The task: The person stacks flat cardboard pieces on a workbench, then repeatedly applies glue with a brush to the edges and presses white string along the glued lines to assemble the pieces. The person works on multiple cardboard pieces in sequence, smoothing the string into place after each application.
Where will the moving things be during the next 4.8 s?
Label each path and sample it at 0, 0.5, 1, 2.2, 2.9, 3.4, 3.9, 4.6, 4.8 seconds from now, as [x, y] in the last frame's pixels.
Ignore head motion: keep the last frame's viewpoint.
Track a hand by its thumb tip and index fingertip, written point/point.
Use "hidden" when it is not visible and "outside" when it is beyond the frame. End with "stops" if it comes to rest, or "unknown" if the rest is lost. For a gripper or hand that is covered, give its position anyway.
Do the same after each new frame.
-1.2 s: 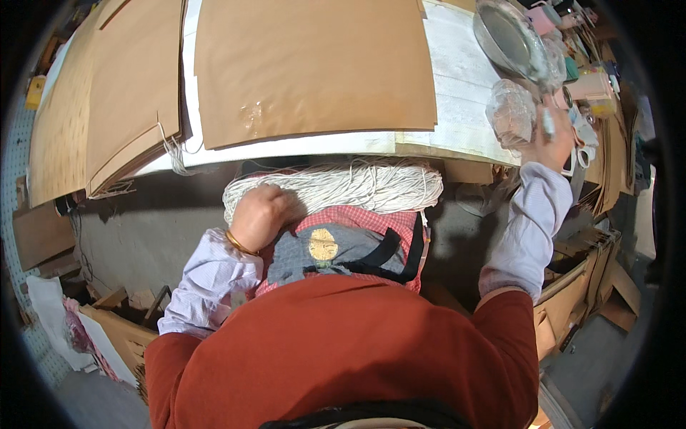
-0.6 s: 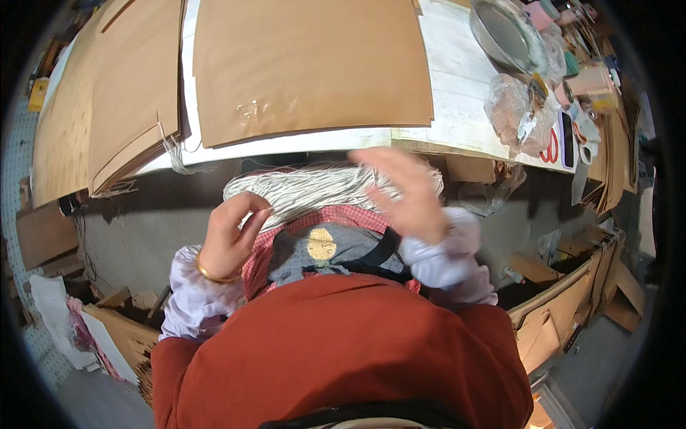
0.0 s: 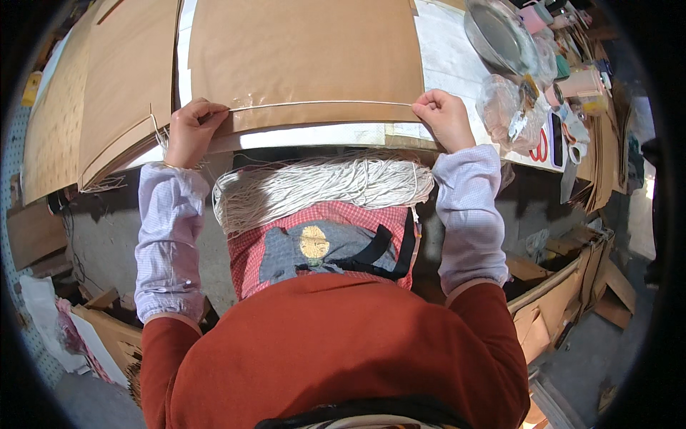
glue brush with white wrapped handle: [523, 108] [523, 108] [523, 108] [523, 108] [523, 108] [523, 108] [516, 122] [543, 63] [540, 65]
flat brown cardboard sheet: [305, 56] [305, 56] [297, 58] [301, 33] [180, 38] [127, 73] [124, 61] stops
length of white string: [322, 103] [323, 101] [306, 103] hidden [160, 195] [159, 121] [155, 117] stops
left hand: [222, 114]/[222, 109] [213, 112]/[213, 101] [238, 135]/[239, 113] [224, 114]/[208, 93] [119, 163]/[128, 165] [93, 145]/[81, 143] [252, 137]/[251, 110] [263, 206]/[263, 200] [262, 204]/[262, 199]
right hand: [415, 105]/[418, 105] [411, 116]/[425, 115] [394, 108]/[395, 96] [404, 99]/[421, 92] [321, 80]/[319, 64] [229, 183]/[220, 154] [513, 136]/[517, 113] [543, 52]/[543, 67] [534, 53]/[534, 70]

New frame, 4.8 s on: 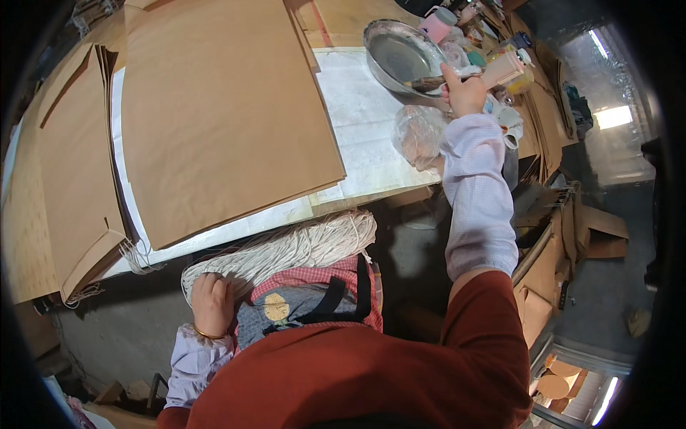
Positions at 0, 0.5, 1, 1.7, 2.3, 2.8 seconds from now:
glue brush with white wrapped handle: [446, 78] [228, 218] [184, 223] [316, 146] [438, 145] [438, 145]
length of white string: hidden hidden [228, 247] [230, 245] [214, 320] [253, 179]
left hand: [229, 285]/[228, 282] [196, 277]/[191, 267] [197, 256]/[193, 243] [187, 254]/[185, 244] [192, 329]/[190, 329] [173, 210]/[171, 207]
right hand: [440, 66]/[444, 82] [255, 210]/[250, 197] [198, 221]/[199, 210] [318, 131]/[331, 137] [302, 248]/[289, 222] [336, 156]/[336, 154]

